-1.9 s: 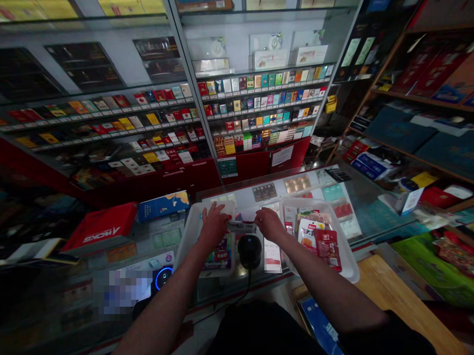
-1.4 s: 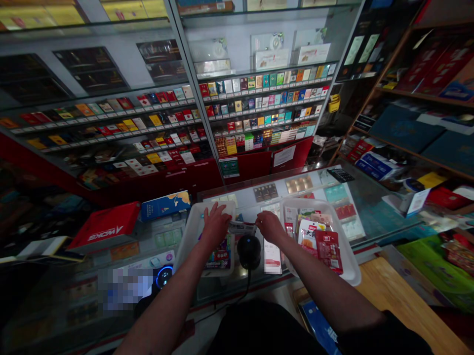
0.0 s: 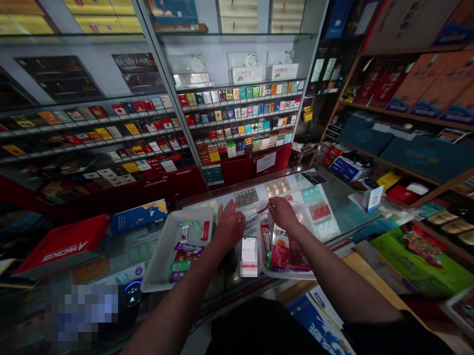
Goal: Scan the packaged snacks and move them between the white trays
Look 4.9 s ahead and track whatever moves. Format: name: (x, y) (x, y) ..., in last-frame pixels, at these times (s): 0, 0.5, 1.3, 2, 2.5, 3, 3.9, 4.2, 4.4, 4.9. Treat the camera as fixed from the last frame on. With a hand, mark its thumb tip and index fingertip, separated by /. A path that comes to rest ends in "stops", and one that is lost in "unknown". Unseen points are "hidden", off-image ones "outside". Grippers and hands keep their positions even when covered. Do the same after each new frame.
silver-white candy stick pack: (256, 214) (272, 229) hidden hidden hidden hidden hidden hidden hidden hidden
purple candy stick pack: (188, 248) (188, 248) (188, 248) (188, 248) (183, 250) (184, 251) (187, 229) (197, 228) (204, 226) (217, 219)
left hand: (242, 220)/(244, 223) (271, 245)/(274, 244) (254, 260)/(257, 256) (171, 257)/(173, 258) (173, 254)/(179, 249) (176, 250)/(181, 248) (167, 235)/(175, 230) (177, 231)/(184, 228) (186, 230)/(193, 226) (204, 225)/(211, 219)
right hand: (270, 206)/(268, 209) (273, 212)/(271, 216) (258, 227)/(254, 225) (200, 246)/(200, 248) (187, 257)/(189, 255) unknown

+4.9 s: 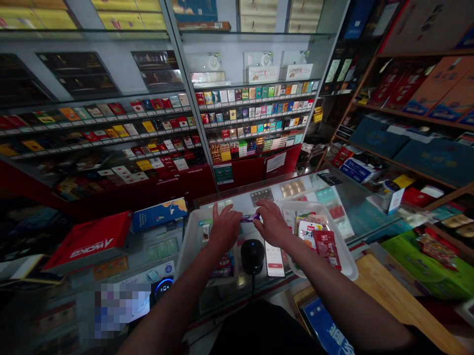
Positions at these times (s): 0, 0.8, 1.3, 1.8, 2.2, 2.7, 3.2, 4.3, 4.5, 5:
purple candy stick pack: (249, 218) (247, 219) (247, 227) (247, 228) (245, 230) (247, 227) (271, 217) (291, 239) (294, 247) (295, 245)
left hand: (238, 223)/(243, 218) (236, 225)/(239, 218) (230, 228)/(234, 225) (227, 227)/(230, 229) (226, 229)/(229, 230) (227, 226)/(230, 228) (255, 218)/(256, 222) (301, 256)/(301, 255) (296, 259)/(295, 260) (243, 259)/(243, 260)
right hand: (256, 219)/(255, 215) (265, 212)/(267, 222) (262, 223)/(263, 226) (264, 227)/(262, 229) (262, 228)/(261, 230) (265, 226)/(263, 228) (293, 216)/(290, 216) (297, 218)/(294, 219) (293, 220)/(290, 221) (267, 232)/(265, 233)

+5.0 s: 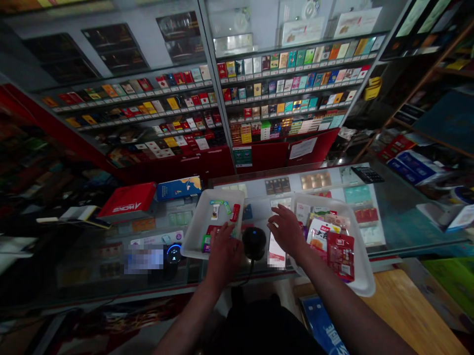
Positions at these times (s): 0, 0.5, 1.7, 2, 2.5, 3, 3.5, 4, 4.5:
long dark red snack stick: (215, 229) (215, 229) (219, 230) (219, 229) (216, 229) (221, 222) (244, 215) (253, 217) (252, 218)
left hand: (240, 244)/(241, 245) (199, 239)/(206, 233) (214, 235)/(221, 229) (215, 234)/(222, 229) (209, 229)/(211, 230) (209, 222)/(214, 223) (232, 214)/(233, 217) (243, 214)/(243, 216) (240, 214)/(242, 216)
right hand: (270, 223)/(268, 223) (222, 232)/(222, 231) (219, 235)/(221, 231) (218, 235)/(221, 230) (219, 229)/(221, 226) (231, 219)/(231, 221) (256, 215)/(253, 216) (265, 217)/(263, 219) (264, 220)/(260, 221)

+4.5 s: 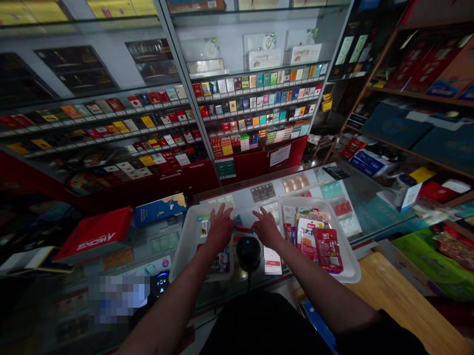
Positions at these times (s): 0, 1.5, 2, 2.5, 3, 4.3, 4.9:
long dark red snack stick: (244, 229) (295, 242) hidden hidden hidden hidden hidden
left hand: (231, 226)/(233, 229) (297, 248)/(297, 245) (274, 245)/(274, 241) (220, 240)/(220, 236) (212, 242)/(211, 237) (214, 233)/(217, 230) (212, 226)/(214, 226)
right hand: (256, 229)/(252, 231) (295, 222)/(288, 220) (274, 220)/(270, 218) (245, 224)/(244, 222) (221, 228)/(221, 226) (214, 221)/(218, 218) (222, 210)/(224, 210)

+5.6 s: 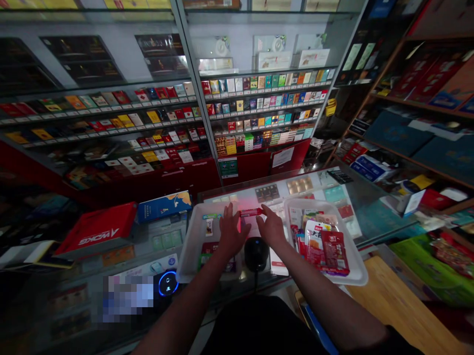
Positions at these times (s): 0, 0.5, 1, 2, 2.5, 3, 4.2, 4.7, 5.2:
short red candy pack: (251, 212) (260, 223) (260, 228) (258, 227) (260, 230) (260, 227) (311, 257) (303, 248) (303, 248)
left hand: (247, 225)/(242, 213) (263, 241)/(251, 218) (265, 244)/(252, 221) (257, 240)/(250, 224) (260, 246)/(251, 227) (260, 245)/(250, 225) (331, 276)/(316, 240) (310, 269)/(296, 239) (247, 250)/(239, 231)
right hand: (259, 216)/(261, 205) (268, 234)/(273, 217) (269, 239)/(273, 222) (273, 238)/(271, 225) (272, 239)/(271, 227) (269, 240)/(274, 224) (323, 272)/(324, 255) (312, 260)/(310, 247) (273, 245)/(270, 233)

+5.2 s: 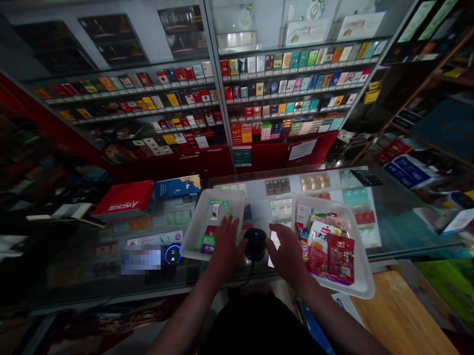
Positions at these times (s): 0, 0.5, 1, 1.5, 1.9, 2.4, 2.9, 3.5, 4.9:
small white and brown snack packet: (215, 211) (215, 211) (215, 211) hidden hidden hidden hidden (220, 213) (246, 214)
left hand: (243, 239)/(239, 220) (219, 233)/(217, 218) (217, 231)/(216, 217) (215, 231)/(215, 217) (214, 230)/(214, 218) (216, 230)/(216, 222) (212, 226)/(215, 223) (207, 220)/(211, 219) (233, 216)/(237, 210)
right hand: (269, 239)/(269, 227) (224, 217)/(221, 210) (216, 213)/(216, 212) (211, 214)/(212, 213) (213, 213)/(214, 213) (216, 215)/(216, 213) (217, 218)/(218, 216) (220, 214)/(224, 208) (254, 211)/(253, 215)

